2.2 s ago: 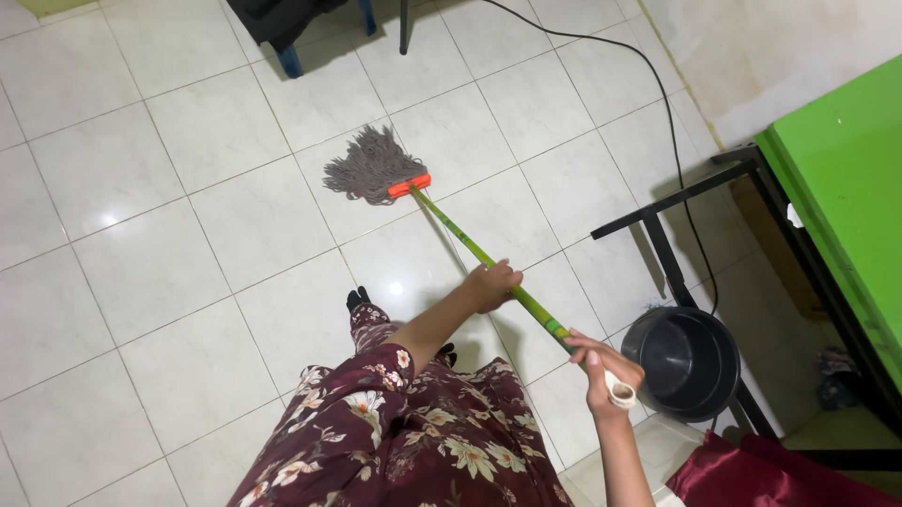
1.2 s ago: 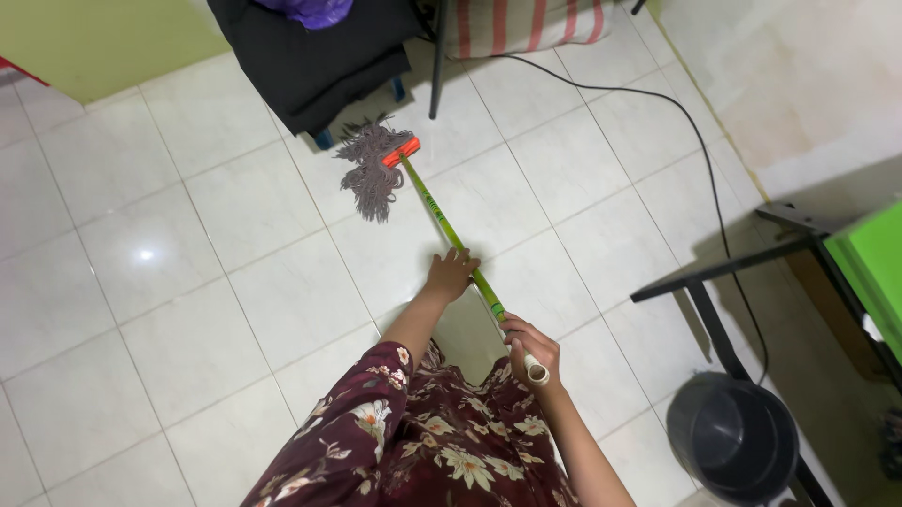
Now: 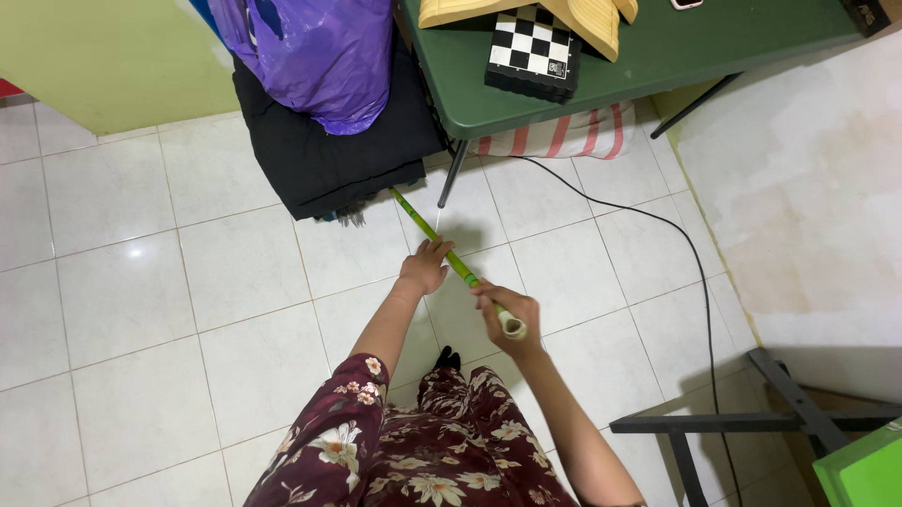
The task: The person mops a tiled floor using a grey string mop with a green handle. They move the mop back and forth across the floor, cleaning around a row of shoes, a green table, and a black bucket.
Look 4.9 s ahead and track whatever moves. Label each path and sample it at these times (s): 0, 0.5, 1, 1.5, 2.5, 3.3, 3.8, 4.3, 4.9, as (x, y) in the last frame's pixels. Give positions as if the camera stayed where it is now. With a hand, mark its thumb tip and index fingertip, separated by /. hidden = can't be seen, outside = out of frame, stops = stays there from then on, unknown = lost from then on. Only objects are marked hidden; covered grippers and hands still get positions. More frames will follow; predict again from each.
grey string mop with green handle: (426, 228) (442, 285) (407, 367) (451, 374) (649, 310) (595, 173) (619, 197) (716, 302) (758, 334)
left hand: (445, 268)/(452, 243) (483, 317)/(482, 304) (473, 393)/(468, 377) (501, 397)/(493, 382) (676, 369)/(675, 354) (608, 230)/(608, 215) (635, 263)/(635, 250) (738, 370)/(733, 355) (779, 401)/(773, 384)
right hand: (486, 296)/(477, 296) (564, 370)/(549, 387) (565, 480)/(553, 491) outside (845, 503)/(825, 506) (716, 254)/(705, 266) (764, 312)/(746, 320) outside outside

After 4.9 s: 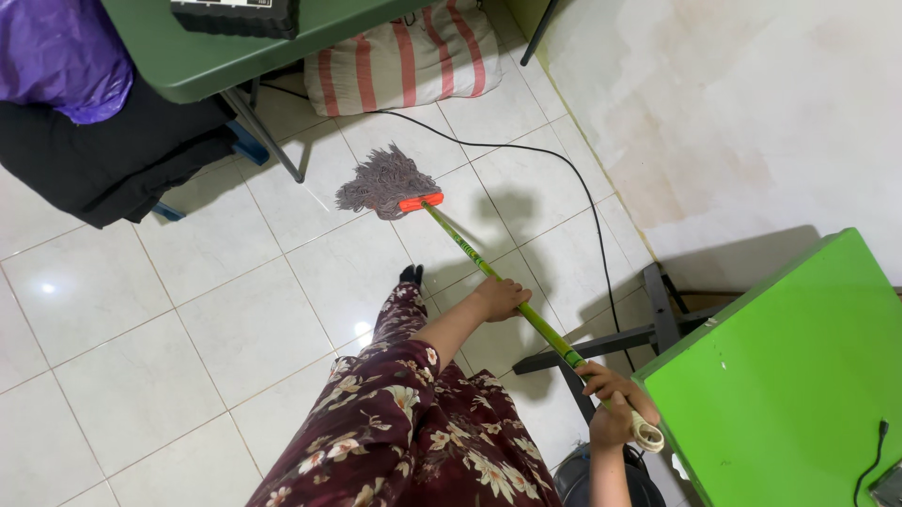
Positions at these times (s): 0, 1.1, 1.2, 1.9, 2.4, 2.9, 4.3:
grey string mop with green handle: (472, 255) (439, 169) (444, 177) (473, 310) (358, 360) (200, 449) (359, 439)
left hand: (522, 316)/(519, 302) (470, 227)/(476, 215) (477, 233)/(484, 219) (532, 342)/(523, 325) (439, 365)/(427, 353) (307, 415)/(295, 406) (447, 431)/(438, 409)
right hand: (612, 397)/(603, 397) (543, 254)/(534, 270) (554, 269)/(546, 285) (657, 452)/(650, 456) (524, 462)/(529, 461) outside outside

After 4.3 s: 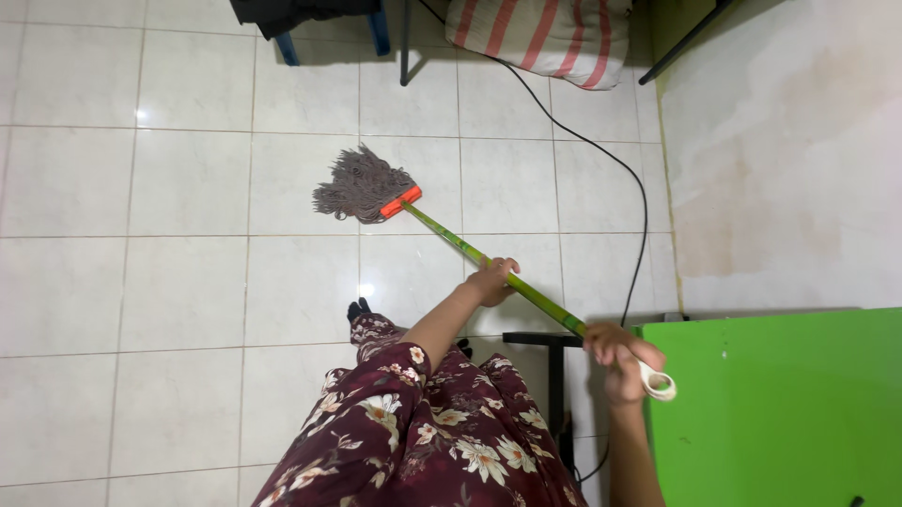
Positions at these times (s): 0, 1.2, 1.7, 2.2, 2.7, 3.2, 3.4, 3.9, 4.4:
grey string mop with green handle: (458, 244) (401, 157) (368, 88) (396, 81) (364, 96) (309, 153) (312, 165) (383, 178) (459, 243)
left hand: (516, 293)/(516, 273) (443, 219)/(445, 201) (403, 160)/(407, 135) (443, 139)/(442, 127) (429, 136)/(421, 128) (389, 178)/(381, 171) (393, 189)/(386, 181) (441, 228)/(441, 217) (501, 309)/(501, 293)
right hand: (621, 351)/(607, 363) (509, 249)/(497, 265) (434, 162)/(429, 172) (501, 113)/(493, 133) (501, 95)/(494, 104) (457, 122)/(452, 133) (459, 148)/(455, 161) (498, 266)/(485, 276) (549, 381)/(533, 391)

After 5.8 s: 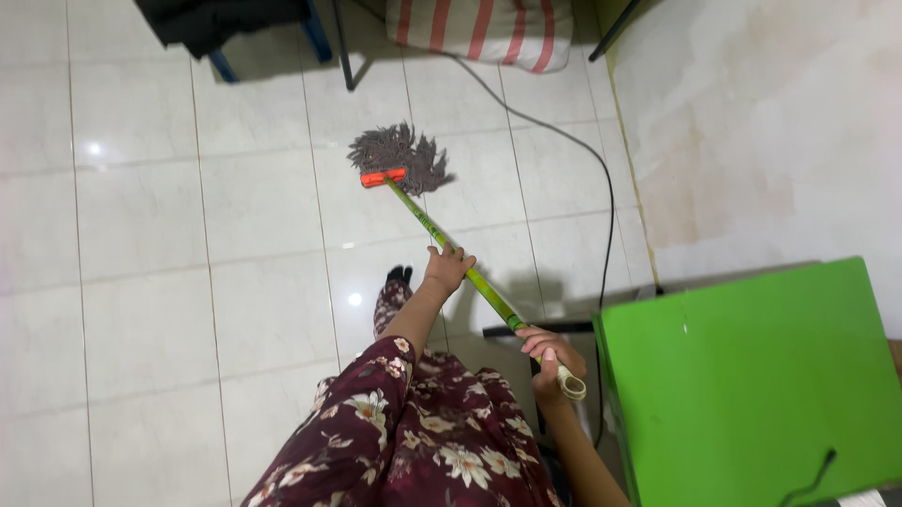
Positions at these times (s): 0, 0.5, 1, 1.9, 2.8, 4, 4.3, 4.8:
grey string mop with green handle: (433, 230) (401, 162) (395, 147) (539, 232) (519, 139) (619, 192) (626, 188) (606, 134)
left hand: (465, 276)/(469, 262) (428, 220)/(441, 206) (417, 208)/(423, 192) (546, 297)/(554, 283) (512, 195)/(521, 187) (606, 261)/(621, 257) (614, 256)/(628, 252) (578, 196)/(592, 190)
right hand: (547, 347)/(536, 355) (489, 265)/(474, 276) (436, 235)/(432, 248) (641, 386)/(629, 393) (569, 245)/(558, 253) (730, 331)/(706, 337) (737, 322)/(711, 326) (642, 233)/(624, 241)

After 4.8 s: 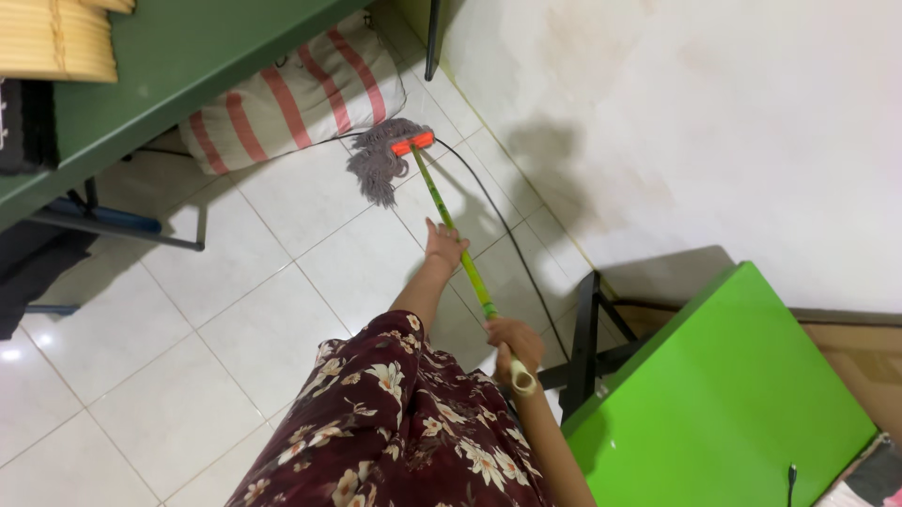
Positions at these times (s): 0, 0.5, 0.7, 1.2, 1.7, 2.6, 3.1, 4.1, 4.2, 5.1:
grey string mop with green handle: (443, 210) (449, 202) (460, 208) (505, 254) (482, 275) (361, 299) (263, 398) outside outside outside
left hand: (454, 255)/(464, 241) (467, 253)/(473, 236) (481, 264)/(488, 246) (532, 310)/(536, 294) (503, 322)/(510, 308) (398, 357)/(404, 342) (331, 443)/(334, 429) (110, 449)/(107, 439) (88, 453)/(87, 441) outside
right hand: (504, 337)/(494, 345) (519, 313)/(511, 323) (542, 332)/(533, 340) (622, 407)/(603, 411) (553, 422)/(540, 423) (383, 456)/(378, 455) outside outside outside outside

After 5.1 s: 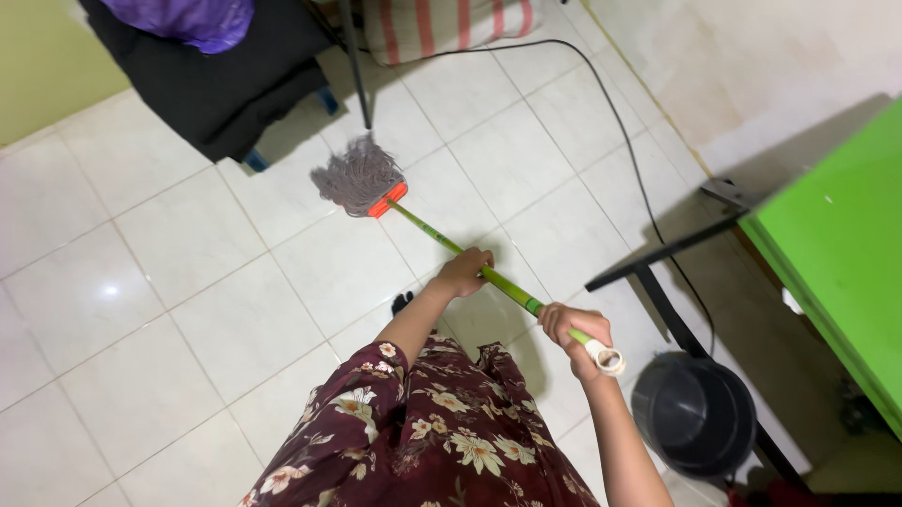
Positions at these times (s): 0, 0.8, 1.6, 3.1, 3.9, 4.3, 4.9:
grey string mop with green handle: (441, 239) (566, 313) (526, 234) (547, 298) (425, 395) (295, 485) (362, 459)
left hand: (488, 280)/(488, 269) (611, 385)/(606, 365) (548, 289)/(552, 271) (571, 327)/(566, 311) (469, 371)/(457, 356) (355, 432)/(344, 417) (417, 412)/(407, 398)
right hand: (563, 337)/(570, 341) outside (651, 364)/(630, 367) (765, 417)/(725, 416) (616, 404)/(596, 416) (420, 467)/(426, 479) (506, 441)/(513, 461)

